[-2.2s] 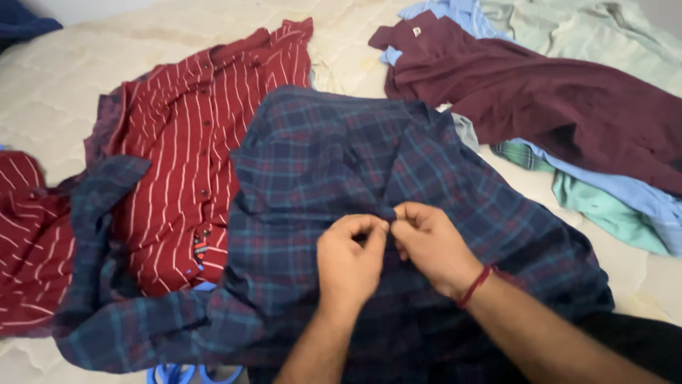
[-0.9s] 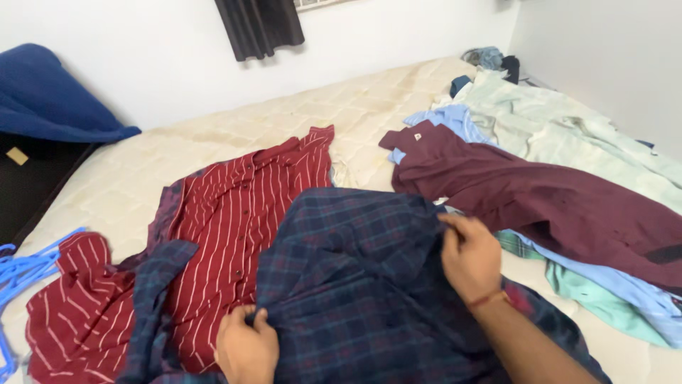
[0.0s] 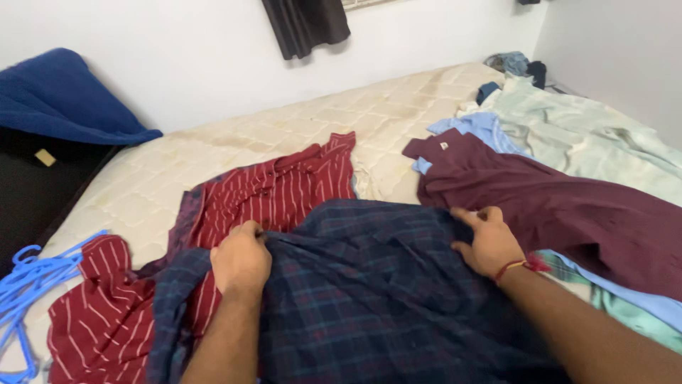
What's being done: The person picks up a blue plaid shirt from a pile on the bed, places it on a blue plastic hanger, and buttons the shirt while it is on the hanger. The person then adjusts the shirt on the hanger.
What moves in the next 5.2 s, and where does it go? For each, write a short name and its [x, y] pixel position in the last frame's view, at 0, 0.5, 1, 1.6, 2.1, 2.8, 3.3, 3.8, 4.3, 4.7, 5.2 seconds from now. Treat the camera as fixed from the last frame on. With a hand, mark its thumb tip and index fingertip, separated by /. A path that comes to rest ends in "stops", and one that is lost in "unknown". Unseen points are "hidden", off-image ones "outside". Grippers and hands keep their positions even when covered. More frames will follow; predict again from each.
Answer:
blue plaid shirt: [384, 304] [381, 302] [386, 330] outside outside [392, 363] [393, 362] [396, 362] [395, 359] [396, 360] [398, 365]
left hand: [266, 239]/[264, 235] [265, 254]/[257, 240] [297, 335]/[260, 295] outside [345, 360]/[335, 341] [352, 316]/[340, 311] [404, 337]/[380, 349] [405, 360]/[376, 362] [395, 347]/[384, 359] [391, 353]/[386, 362] [402, 341]/[407, 341]
right hand: [457, 245]/[456, 217] [456, 231]/[455, 208] [451, 345]/[452, 312] outside [461, 341]/[458, 313] [424, 345]/[425, 341] [425, 350]/[431, 342] [422, 352]/[431, 339] [420, 364]/[421, 352] [424, 357]/[426, 351] [420, 342]/[420, 335]

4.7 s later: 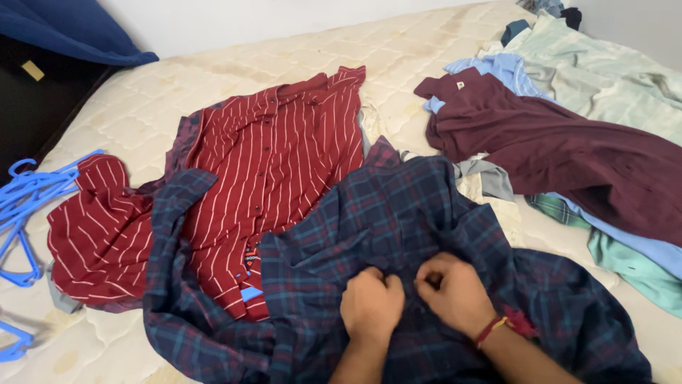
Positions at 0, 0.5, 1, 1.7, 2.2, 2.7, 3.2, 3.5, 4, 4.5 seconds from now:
blue plaid shirt: [392, 283] [394, 286] [395, 286] [394, 287] [394, 288] [390, 296] [395, 293] [400, 296] [400, 273] [396, 264]
left hand: [388, 276]/[382, 284] [400, 265]/[404, 266] [406, 264]/[403, 265] [411, 269]/[410, 266] [410, 268]/[411, 271] [408, 266]/[412, 269] [404, 268]/[408, 271] [395, 267]/[393, 265] [316, 236]/[286, 216] [286, 242]/[272, 243]
right hand: [419, 281]/[422, 277] [418, 267]/[417, 261] [425, 264]/[426, 258] [419, 269]/[418, 265] [419, 275]/[411, 269] [418, 271]/[425, 254] [420, 274]/[416, 265] [432, 270]/[430, 260] [462, 219]/[488, 178] [484, 215]/[486, 207]

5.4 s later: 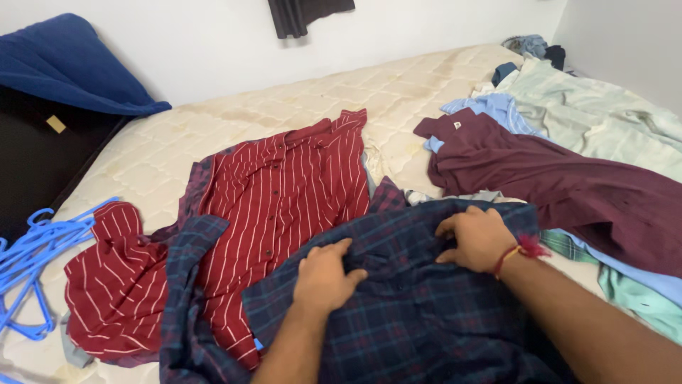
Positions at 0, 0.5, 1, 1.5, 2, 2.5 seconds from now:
left hand: [360, 274]/[350, 244] [340, 222]/[336, 217] [296, 281]/[279, 268] [271, 259]/[262, 248] [247, 262]/[239, 260] [225, 232]/[235, 240]
right hand: [441, 258]/[438, 233] [419, 221]/[411, 202] [476, 229]/[491, 208] [502, 185]/[502, 182] [505, 198]/[511, 185] [516, 158]/[514, 155]

